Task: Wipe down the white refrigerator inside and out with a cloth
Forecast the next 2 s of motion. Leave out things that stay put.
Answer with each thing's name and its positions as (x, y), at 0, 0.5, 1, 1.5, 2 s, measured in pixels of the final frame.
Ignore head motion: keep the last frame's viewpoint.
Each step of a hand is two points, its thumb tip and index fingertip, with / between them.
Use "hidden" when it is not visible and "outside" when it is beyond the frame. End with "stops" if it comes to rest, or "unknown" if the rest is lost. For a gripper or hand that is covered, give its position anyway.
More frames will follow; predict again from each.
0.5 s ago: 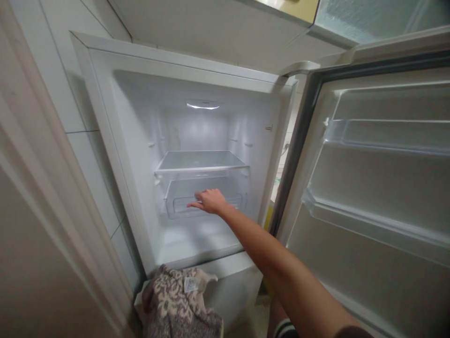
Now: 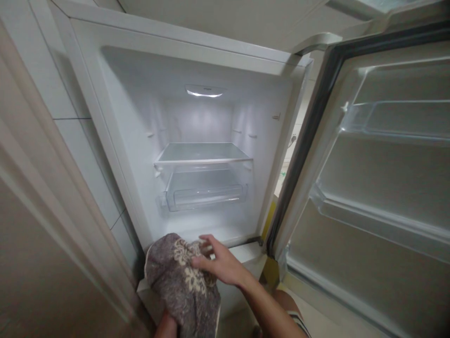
gray-brown patterned cloth: (181, 284) (221, 284) (250, 291) (205, 278) (224, 318)
right hand: (191, 262)/(197, 238) (254, 283)/(256, 275) (258, 273)/(247, 257) (265, 283)/(273, 286) (243, 276)/(240, 249)

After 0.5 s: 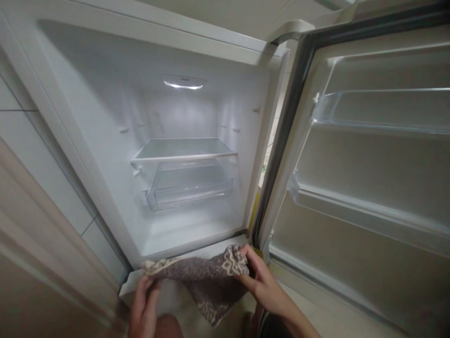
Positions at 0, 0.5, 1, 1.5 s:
gray-brown patterned cloth: (205, 280) (230, 284) (185, 277) (208, 312)
left hand: (161, 277)/(158, 271) (198, 258)/(200, 258) (150, 251)/(142, 256) unknown
right hand: (236, 275)/(239, 267) (238, 266)/(228, 251) (245, 274)/(253, 277) (227, 269)/(225, 243)

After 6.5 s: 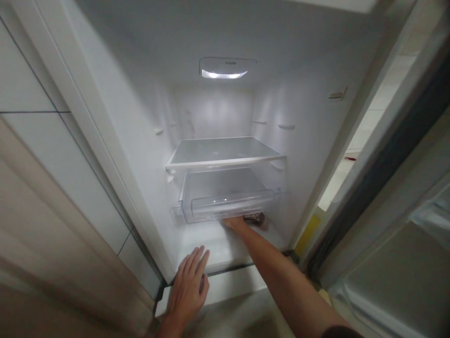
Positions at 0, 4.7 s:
left hand: (201, 274)/(209, 252) (200, 281)/(205, 272)

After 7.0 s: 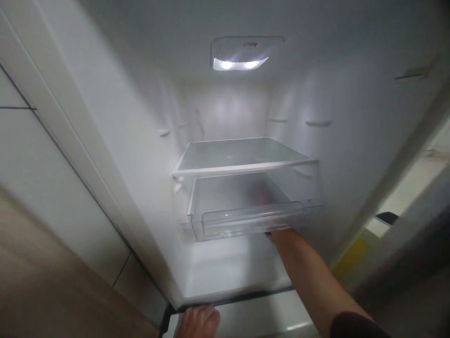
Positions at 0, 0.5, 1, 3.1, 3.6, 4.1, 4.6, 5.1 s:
gray-brown patterned cloth: hidden hidden hidden (144, 260) outside (196, 290) (285, 289) (271, 310)
left hand: (217, 330)/(213, 325) (218, 332)/(218, 328) outside/(216, 325) unknown

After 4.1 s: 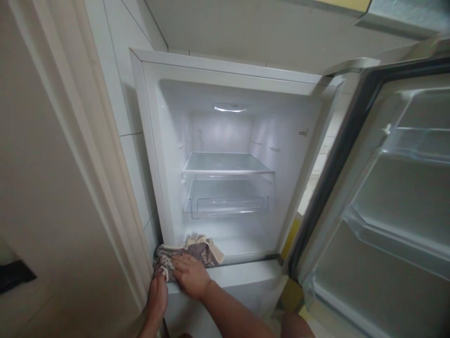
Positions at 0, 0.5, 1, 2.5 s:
gray-brown patterned cloth: (188, 255) (251, 258) (240, 269) (220, 244)
right hand: (175, 279)/(173, 275) (231, 270)/(234, 263) (221, 275)/(215, 259) (250, 263)/(241, 241)

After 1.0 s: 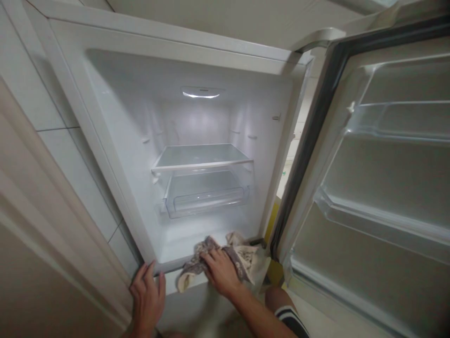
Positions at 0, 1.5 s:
gray-brown patterned cloth: (225, 261) (203, 240)
left hand: (163, 274)/(157, 262) (179, 254)/(189, 243)
right hand: (206, 270)/(200, 255) (235, 253)/(225, 234)

